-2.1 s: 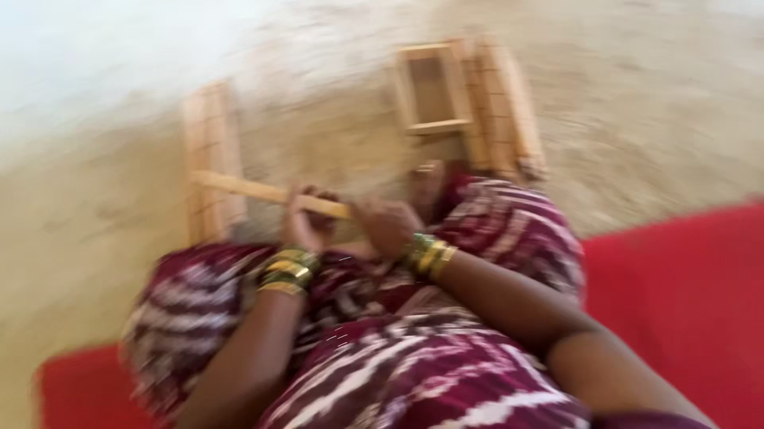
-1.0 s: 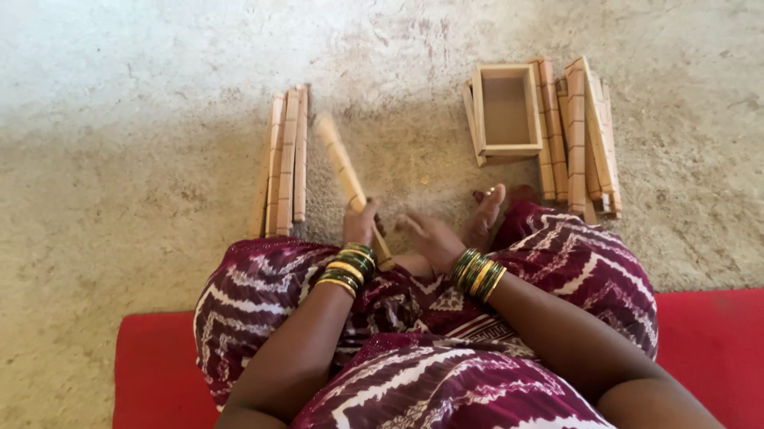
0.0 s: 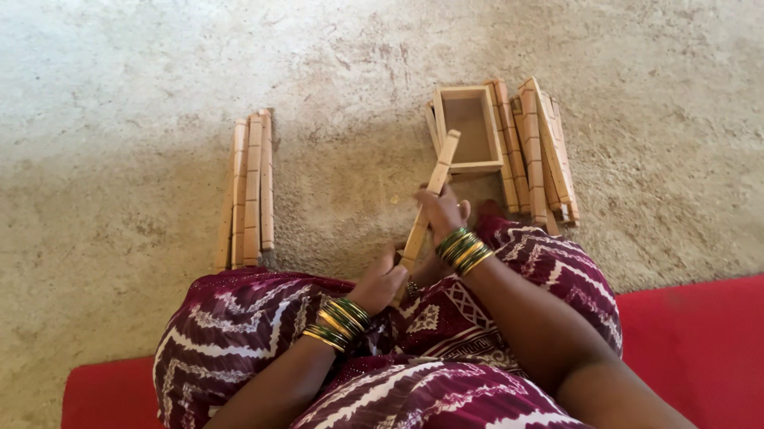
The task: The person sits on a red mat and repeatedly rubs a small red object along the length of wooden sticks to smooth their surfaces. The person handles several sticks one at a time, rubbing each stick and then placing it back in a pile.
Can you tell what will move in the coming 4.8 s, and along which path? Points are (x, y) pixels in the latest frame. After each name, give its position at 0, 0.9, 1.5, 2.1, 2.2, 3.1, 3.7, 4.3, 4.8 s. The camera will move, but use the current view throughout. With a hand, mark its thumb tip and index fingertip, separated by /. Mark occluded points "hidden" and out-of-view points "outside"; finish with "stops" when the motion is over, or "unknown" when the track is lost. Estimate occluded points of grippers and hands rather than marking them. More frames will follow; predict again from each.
grooved wooden stick: (426, 212) (450, 223) (442, 229) (444, 229) (445, 228) (440, 238) (382, 184) (231, 189) (229, 193)
left hand: (405, 268)/(406, 251) (415, 266)/(422, 287) (403, 257)/(410, 285) (413, 268)/(421, 297) (416, 276)/(424, 287) (413, 265)/(423, 272) (347, 222)/(350, 251) (246, 216)/(221, 215) (276, 222)/(233, 199)
right hand: (416, 190)/(420, 183) (495, 131)/(494, 128) (492, 134)/(492, 144) (497, 130)/(491, 138) (497, 128)/(497, 145) (495, 136)/(495, 147) (476, 138)/(485, 150) (448, 190)/(445, 185) (537, 176)/(548, 174)

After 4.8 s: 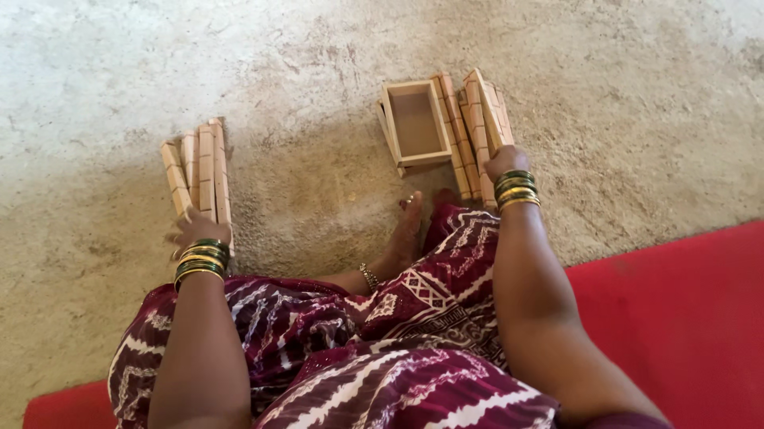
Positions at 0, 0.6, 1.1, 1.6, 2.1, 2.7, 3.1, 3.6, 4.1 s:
grooved wooden stick: (481, 143) (469, 143) (345, 137) (273, 194) (254, 188) (258, 186) (263, 193) (280, 196) (270, 193)
left hand: (230, 223)/(183, 204) (254, 201)/(236, 184) (278, 168)/(265, 161) (203, 162)/(228, 186) (202, 158)/(209, 182) (200, 161)/(214, 188) (204, 157)/(212, 177) (251, 171)/(256, 189) (222, 165)/(247, 179)
right hand: (478, 159)/(488, 156) (456, 182)/(478, 176) (378, 195)/(377, 161) (320, 264)/(313, 256) (301, 261)/(299, 250) (298, 265)/(295, 262) (308, 240)/(311, 216) (329, 243)/(333, 227) (302, 260)/(308, 233)

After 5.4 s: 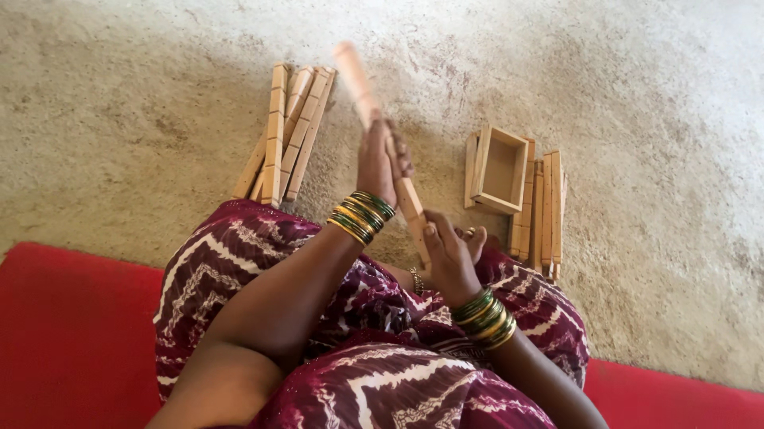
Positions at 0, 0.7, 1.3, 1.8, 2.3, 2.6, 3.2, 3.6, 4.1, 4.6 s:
grooved wooden stick: (387, 155) (417, 209) (416, 219) (412, 221) (414, 225) (419, 223) (418, 222) (409, 213) (412, 206) (411, 221)
small red sandpaper piece: hidden hidden (478, 208) (481, 202) (483, 195) (472, 211) (446, 249) (386, 313) (388, 299) (420, 230)
left hand: (382, 120)/(392, 128) (423, 161)/(434, 180) (440, 187)/(448, 204) (438, 189)/(442, 210) (449, 195)/(454, 216) (442, 195)/(450, 211) (441, 187)/(450, 206) (422, 172)/(426, 190) (413, 167)/(424, 179) (438, 180)/(443, 200)
right hand: (430, 229)/(419, 215) (440, 236)/(436, 227) (483, 205)/(480, 206) (431, 222)/(417, 208) (498, 199)/(488, 181) (469, 204)/(465, 192) (473, 200)/(464, 189) (415, 236)/(413, 226) (390, 289)/(390, 282) (429, 231)/(429, 224)

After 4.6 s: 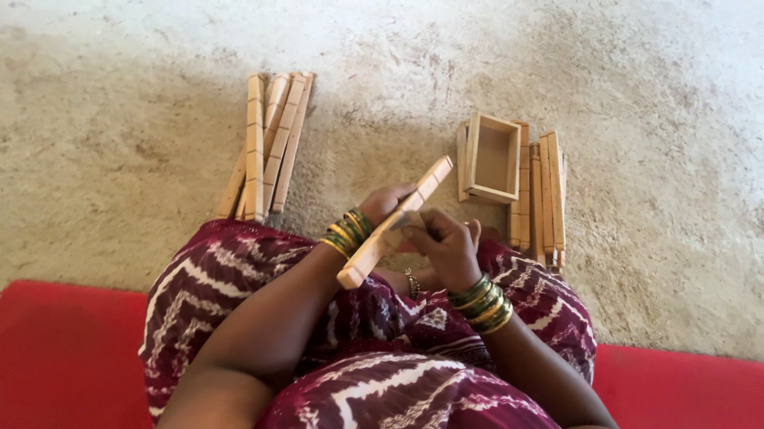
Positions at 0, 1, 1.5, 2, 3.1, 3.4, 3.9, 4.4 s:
grooved wooden stick: (396, 222) (388, 220) (383, 218) (390, 212) (390, 216) (385, 212) (386, 209) (386, 216)
small red sandpaper piece: (405, 231) (441, 172) (359, 245) (468, 155) (432, 167) (451, 162) (455, 165) (366, 228)
left hand: (419, 178)/(427, 197) (407, 188)/(419, 200) (397, 183)/(409, 197) (408, 181)/(427, 185) (411, 177)/(420, 185) (407, 179)/(423, 184) (405, 178)/(416, 189) (403, 183)/(409, 200)
right hand: (410, 232)/(410, 225) (453, 192)/(451, 175) (389, 262)/(383, 248) (478, 172)/(474, 162) (451, 176)/(443, 176) (463, 170)/(453, 164) (462, 169)/(452, 164) (389, 251)/(382, 244)

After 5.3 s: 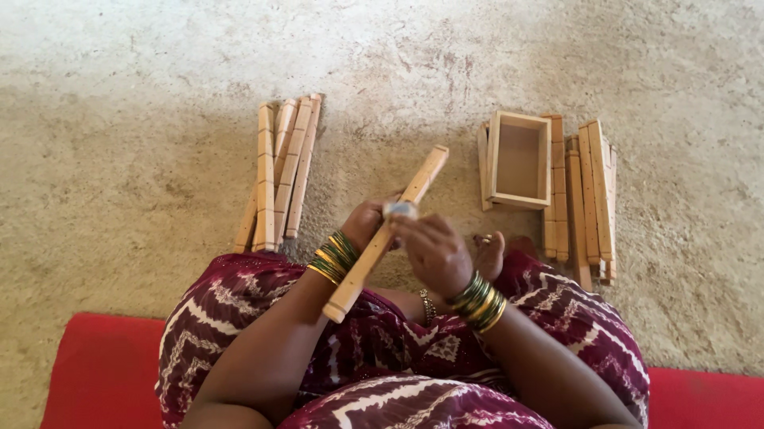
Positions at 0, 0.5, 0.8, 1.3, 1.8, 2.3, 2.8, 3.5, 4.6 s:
small red sandpaper piece: (400, 212) (433, 185) (365, 244) (479, 163) (456, 171) (432, 183) (451, 171) (480, 171) (468, 180)
left hand: (402, 207)/(413, 212) (401, 197)/(407, 218) (404, 201)/(412, 219) (411, 212)/(428, 207) (409, 205)/(424, 198) (401, 194)/(415, 206) (405, 198)/(411, 220) (406, 200)/(414, 222) (409, 204)/(420, 218)
right hand: (403, 234)/(395, 229) (441, 196)/(430, 185) (383, 259)/(365, 248) (476, 173)/(475, 167) (461, 185)/(453, 178) (441, 192)/(428, 195) (453, 187)/(444, 183) (473, 176)/(477, 170) (464, 182)/(466, 183)

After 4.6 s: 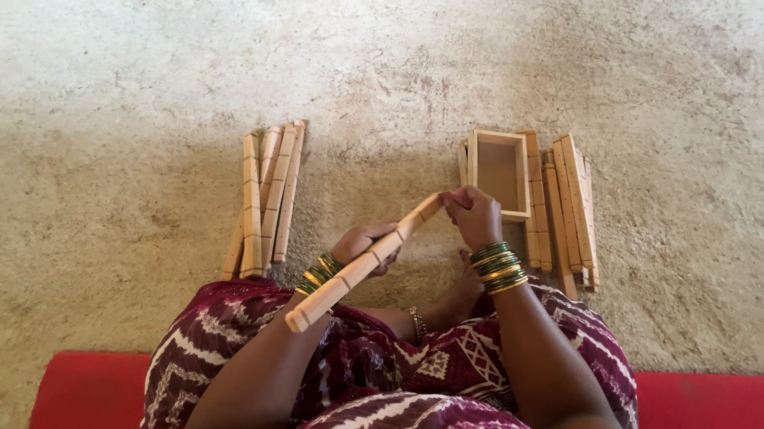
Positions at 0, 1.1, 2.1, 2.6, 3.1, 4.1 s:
grooved wooden stick: (368, 261) (367, 261) (370, 260) (369, 260) (372, 261) (383, 268)
small red sandpaper piece: (449, 198) (432, 208) (412, 230) (397, 243) (393, 247) (410, 234)
right hand: (445, 199)/(447, 201) (424, 211)/(425, 209) (400, 233)/(411, 237) (392, 250)/(393, 246) (383, 258)/(386, 255) (405, 241)/(414, 240)

